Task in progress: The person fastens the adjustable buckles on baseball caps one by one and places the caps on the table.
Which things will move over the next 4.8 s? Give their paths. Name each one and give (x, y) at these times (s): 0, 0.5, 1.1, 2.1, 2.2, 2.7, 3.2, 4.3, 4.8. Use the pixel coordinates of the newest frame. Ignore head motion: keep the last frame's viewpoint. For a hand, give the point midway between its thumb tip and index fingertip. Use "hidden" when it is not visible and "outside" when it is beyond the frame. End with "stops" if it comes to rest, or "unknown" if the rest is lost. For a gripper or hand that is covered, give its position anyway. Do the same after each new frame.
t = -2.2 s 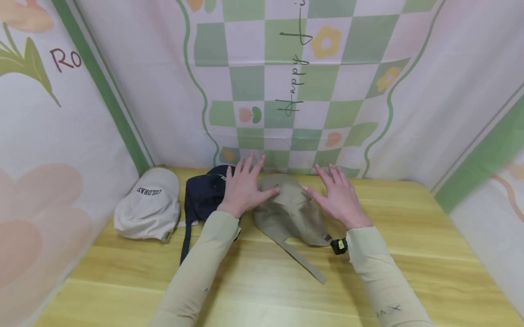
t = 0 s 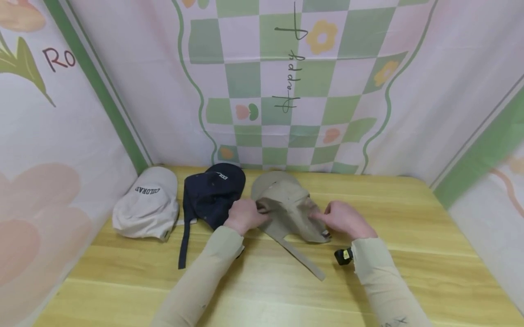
khaki baseball cap: (287, 206) (287, 205) (292, 201) (295, 198) (294, 198) (293, 196) (294, 193) (298, 186) (302, 182)
left hand: (274, 217) (270, 216) (273, 203) (277, 199) (277, 200) (280, 201) (287, 204) (293, 191) (297, 187)
right hand: (330, 220) (333, 228) (333, 230) (331, 230) (330, 228) (326, 217) (325, 208) (325, 217) (318, 217)

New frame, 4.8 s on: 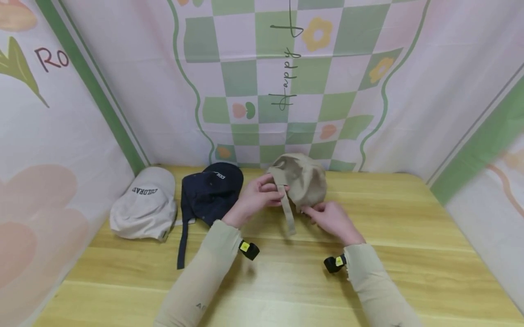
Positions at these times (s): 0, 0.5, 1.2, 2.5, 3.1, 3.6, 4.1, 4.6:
khaki baseball cap: (300, 180) (300, 179) (300, 172) (295, 168) (295, 167) (293, 165) (285, 161) (282, 159)
left hand: (295, 185) (297, 182) (295, 180) (294, 179) (290, 173) (294, 176) (293, 181) (293, 183)
right hand: (316, 214) (313, 213) (319, 204) (317, 199) (320, 195) (320, 191) (320, 186) (316, 183)

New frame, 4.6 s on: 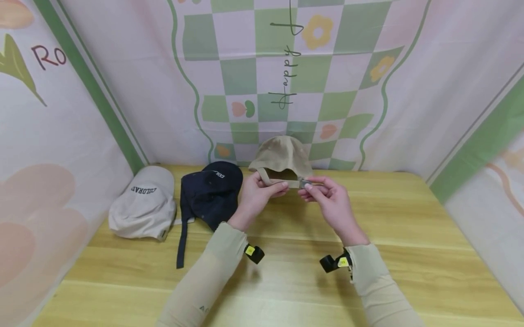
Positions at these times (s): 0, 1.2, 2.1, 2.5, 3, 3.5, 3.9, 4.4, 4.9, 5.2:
left hand: (293, 182) (297, 184) (301, 182) (301, 183) (302, 184) (303, 185) (302, 184) (303, 185) (293, 174) (279, 167)

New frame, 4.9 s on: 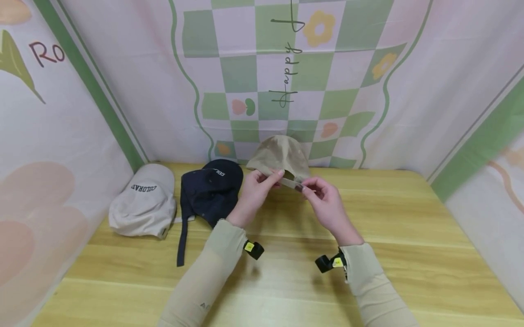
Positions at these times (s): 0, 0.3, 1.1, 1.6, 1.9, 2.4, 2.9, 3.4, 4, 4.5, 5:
left hand: (294, 173) (279, 166) (274, 167) (280, 167) (280, 168) (276, 168) (280, 171) (284, 172) (281, 168) (282, 169) (286, 172)
right hand: (313, 187) (315, 187) (324, 186) (309, 189) (313, 189) (323, 188) (325, 188) (314, 188) (322, 189) (321, 189) (314, 189)

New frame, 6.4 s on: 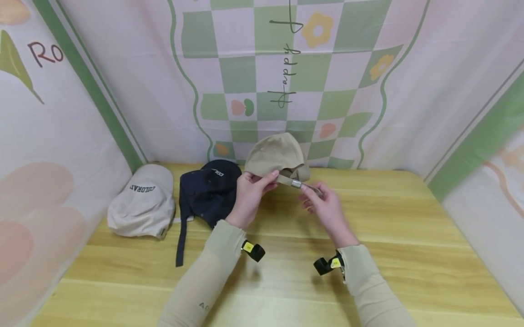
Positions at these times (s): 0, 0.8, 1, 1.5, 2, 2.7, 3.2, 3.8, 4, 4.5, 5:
khaki baseball cap: (278, 157) (277, 157) (276, 157) (274, 157) (277, 158) (282, 161) (286, 163) (291, 168) (292, 169) (293, 173) (303, 183)
left hand: (287, 171) (287, 170) (287, 170) (284, 170) (285, 171) (283, 169) (271, 160) (275, 168) (274, 168) (273, 172) (284, 176)
right hand: (314, 188) (299, 191) (299, 190) (302, 185) (304, 181) (309, 178) (311, 179) (326, 173) (331, 168) (333, 171) (345, 177)

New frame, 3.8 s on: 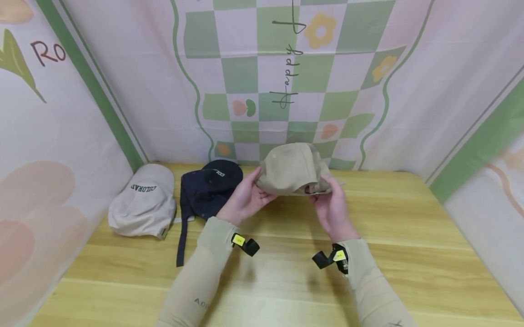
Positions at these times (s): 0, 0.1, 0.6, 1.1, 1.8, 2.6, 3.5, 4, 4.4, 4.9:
khaki baseball cap: (292, 169) (293, 170) (295, 174) (304, 184) (316, 184) (337, 189) (349, 202) stops
left hand: (276, 169) (275, 169) (274, 172) (285, 177) (294, 183) (311, 190) (324, 204) (328, 203) (330, 201) (327, 198)
right hand: (328, 175) (333, 169) (335, 172) (347, 178) (362, 179) (382, 182) (391, 189) (391, 199) (398, 200) (399, 199)

